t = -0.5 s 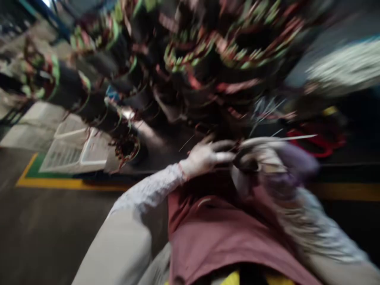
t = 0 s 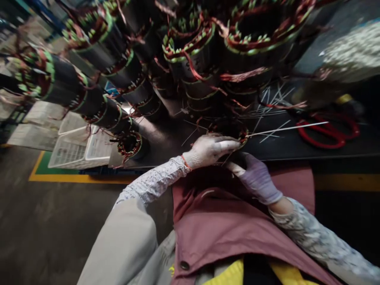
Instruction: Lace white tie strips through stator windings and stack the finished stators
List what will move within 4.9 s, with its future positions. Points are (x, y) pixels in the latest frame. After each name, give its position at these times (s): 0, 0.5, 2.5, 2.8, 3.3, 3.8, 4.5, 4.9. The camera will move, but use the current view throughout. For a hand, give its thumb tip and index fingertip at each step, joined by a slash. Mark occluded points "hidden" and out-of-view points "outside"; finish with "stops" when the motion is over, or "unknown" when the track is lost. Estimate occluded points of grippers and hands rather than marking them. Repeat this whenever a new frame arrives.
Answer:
copper-wound stator: (229, 136) (228, 135) (234, 134) stops
white tie strip: (227, 159) (238, 158) hidden hidden hidden hidden hidden hidden
white tie strip: hidden hidden hidden (241, 169) (237, 155) stops
left hand: (233, 150)/(241, 145) (232, 150)/(239, 146) (224, 151)/(233, 140) (226, 151)/(236, 137) (230, 145)/(234, 128) (231, 148)/(239, 147) stops
right hand: (230, 163)/(232, 157) (238, 162)/(231, 164) unknown

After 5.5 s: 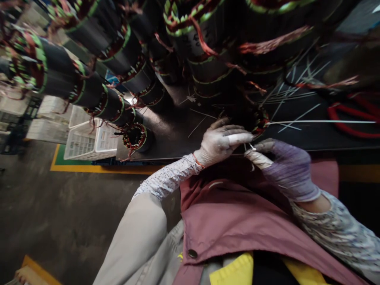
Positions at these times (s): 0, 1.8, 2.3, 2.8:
copper-wound stator: (249, 123) (253, 124) (245, 126) (241, 131)
red-handled scissors: (353, 115) (353, 115) (358, 110) (370, 178)
white tie strip: (251, 146) (266, 169) stops
left hand: (243, 140)/(253, 138) (244, 144)/(248, 143) (238, 149)/(243, 136) (242, 151)/(243, 137)

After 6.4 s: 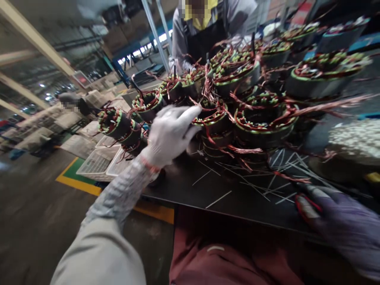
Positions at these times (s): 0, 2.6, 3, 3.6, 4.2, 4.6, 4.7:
copper-wound stator: (209, 117) (230, 189) (235, 187) stops
red-handled scissors: (306, 202) (316, 203) stops
white tie strip: hidden hidden hidden (236, 224) (239, 210) (236, 211) (236, 209)
left hand: (196, 133)/(198, 119) (217, 204)/(227, 200) (231, 210)/(236, 198) (230, 207)/(238, 187) (237, 204)/(240, 201) stops

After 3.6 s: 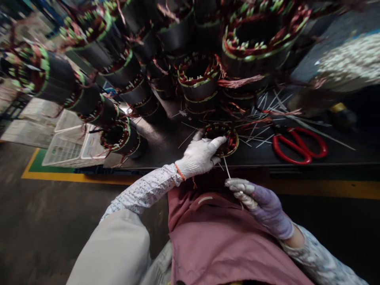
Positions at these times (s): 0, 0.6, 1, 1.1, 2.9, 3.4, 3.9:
copper-wound stator: (220, 140) (219, 140) (220, 141) (219, 140) (223, 142) (225, 143) (230, 141)
white tie strip: (227, 170) (232, 155) (229, 157) (228, 156) (300, 142) stops
left hand: (218, 159)/(225, 140) (225, 154)/(229, 151) (223, 154)/(229, 154) (223, 154)/(229, 154) (209, 152)/(227, 153) (218, 157)/(229, 153) (227, 157)/(239, 151)
right hand: (243, 198)/(235, 192) (231, 166)/(231, 166) (224, 161)/(224, 165) (224, 161)/(223, 164) (366, 83)/outside unknown

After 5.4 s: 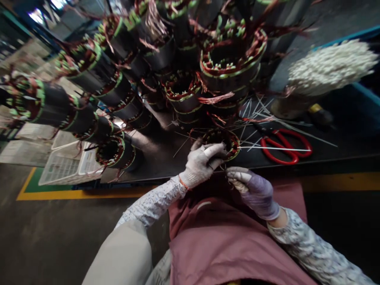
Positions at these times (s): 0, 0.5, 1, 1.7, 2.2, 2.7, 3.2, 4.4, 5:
white tie strip: hidden hidden hidden hidden hidden hidden (263, 149) (219, 159) (221, 163)
left hand: (222, 159)/(223, 148) (223, 159)/(228, 149) (224, 160)/(228, 161) (220, 164)/(229, 160) (211, 165)/(217, 157) (202, 156)/(212, 152) (215, 160)/(222, 148) (220, 158)/(222, 141) (217, 156)/(220, 147)
right hand: (236, 181)/(232, 179) (226, 173)/(224, 173) (225, 164)/(228, 168) (236, 150)/(236, 169) (314, 86)/(329, 81) unknown

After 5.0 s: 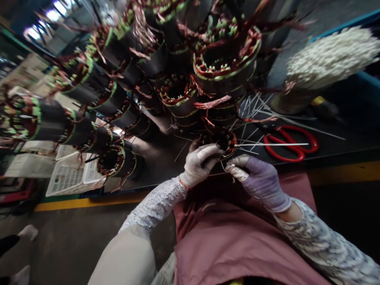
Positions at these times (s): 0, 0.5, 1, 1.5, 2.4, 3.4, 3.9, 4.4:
copper-wound stator: (218, 144) (219, 145) (218, 144) (219, 144) (220, 143) (225, 147) (222, 144) (214, 152)
red-handled scissors: (283, 139) (283, 139) (283, 139) (283, 139) (283, 139) (283, 139) (281, 143) (264, 185)
white tie strip: (223, 165) (225, 162) (224, 163) (225, 163) (224, 164) (231, 165) (248, 174) (248, 174)
left hand: (219, 159)/(221, 150) (217, 160)/(220, 153) (217, 159)/(220, 153) (217, 159)/(220, 153) (217, 159)/(220, 153) (220, 165)/(220, 160) (217, 166)/(222, 151) (218, 170)/(217, 160)
right hand: (229, 165)/(227, 165) (221, 164)/(221, 167) (221, 165)/(222, 168) (220, 162)/(221, 165) (218, 162)/(224, 169) (231, 151)/(243, 166) (287, 147)/(289, 136) (259, 186)/(251, 170)

